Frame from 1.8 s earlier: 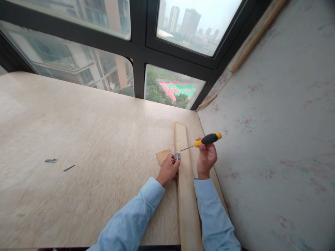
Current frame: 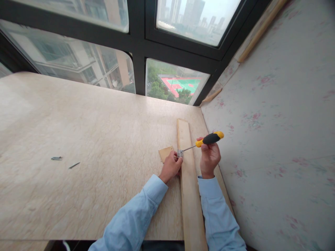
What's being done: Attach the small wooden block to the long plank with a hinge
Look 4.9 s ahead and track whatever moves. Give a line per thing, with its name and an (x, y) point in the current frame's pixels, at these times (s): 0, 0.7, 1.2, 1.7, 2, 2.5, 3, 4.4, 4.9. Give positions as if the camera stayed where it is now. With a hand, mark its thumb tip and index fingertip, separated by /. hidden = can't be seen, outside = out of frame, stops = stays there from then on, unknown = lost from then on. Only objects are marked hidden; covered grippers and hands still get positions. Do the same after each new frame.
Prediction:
right hand: (204, 144)/(204, 140) (204, 145)/(204, 140) (204, 145)/(204, 141) (204, 145)/(205, 140) (204, 145)/(205, 139) (203, 144)/(206, 139) (199, 144)/(197, 140) (194, 144)/(198, 133) (188, 142)/(195, 139)

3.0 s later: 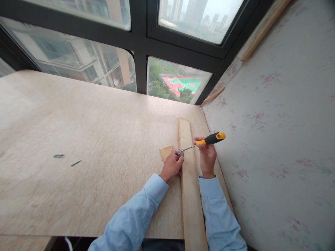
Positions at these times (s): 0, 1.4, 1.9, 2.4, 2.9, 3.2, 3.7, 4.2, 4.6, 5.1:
right hand: (200, 144)/(199, 140) (196, 143)/(199, 132) (190, 141)/(196, 139) (200, 144)/(199, 137) (203, 144)/(204, 126) (199, 143)/(201, 132) (206, 145)/(209, 126) (205, 148)/(207, 128) (198, 143)/(211, 127) (205, 147)/(207, 130)

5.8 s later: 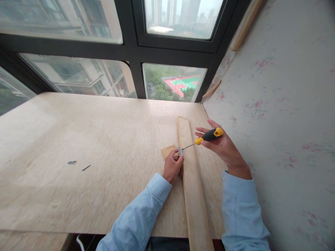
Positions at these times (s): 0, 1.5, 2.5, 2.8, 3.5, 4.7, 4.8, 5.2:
right hand: (202, 142)/(207, 121) (195, 135)/(212, 119) (204, 141)/(210, 122) (198, 135)/(209, 124) (199, 136)/(212, 120) (197, 140)/(210, 118) (201, 142)/(210, 119) (197, 136)/(213, 118)

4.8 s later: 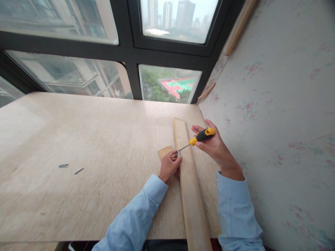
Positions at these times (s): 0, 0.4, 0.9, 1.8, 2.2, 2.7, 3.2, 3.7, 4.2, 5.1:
yellow and black screwdriver: (197, 139) (197, 138) (199, 138) (209, 144) (207, 160) (200, 171) stops
left hand: (182, 158)/(179, 152) (181, 158)/(180, 152) (181, 158)/(180, 152) (180, 156)/(179, 152) (179, 153)/(179, 152) (178, 152)/(178, 153) (178, 156)/(180, 158) (180, 159)/(178, 166) (177, 158)/(177, 165) (176, 159)/(176, 163)
right hand: (197, 143)/(205, 120) (193, 137)/(208, 119) (193, 136)/(212, 120) (207, 130)/(208, 126) (206, 149)/(201, 144) (199, 160)/(194, 157) stops

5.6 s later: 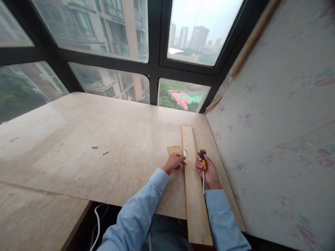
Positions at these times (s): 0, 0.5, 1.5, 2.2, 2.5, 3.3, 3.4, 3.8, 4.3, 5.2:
yellow and black screwdriver: (204, 165) (204, 165) (206, 165) (210, 145) (207, 135) (204, 134) stops
left hand: (185, 157)/(185, 160) (186, 160)/(185, 161) (191, 152)/(187, 159) (187, 152)/(186, 156) (186, 152)/(184, 154) (187, 153)/(184, 157) (187, 153)/(184, 156) (187, 153)/(185, 156) (188, 153)/(186, 156) (188, 153)/(185, 152)
right hand: (203, 156)/(200, 154) (204, 156)/(200, 154) (205, 156)/(203, 153) (210, 141)/(212, 138) (208, 132)/(211, 130) (202, 132)/(206, 128) (201, 132)/(206, 128) (198, 133)/(200, 128) (193, 137)/(200, 133) (196, 137)/(200, 125)

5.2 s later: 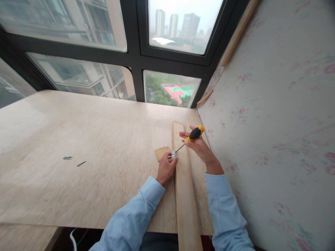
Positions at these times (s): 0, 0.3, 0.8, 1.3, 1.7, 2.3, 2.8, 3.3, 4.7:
right hand: (184, 140)/(188, 126) (183, 143)/(188, 130) (185, 145)/(187, 128) (184, 142)/(191, 125) (184, 137)/(201, 123) (190, 141)/(200, 125) (192, 145)/(199, 123) (186, 141)/(196, 124) (187, 148)/(185, 137)

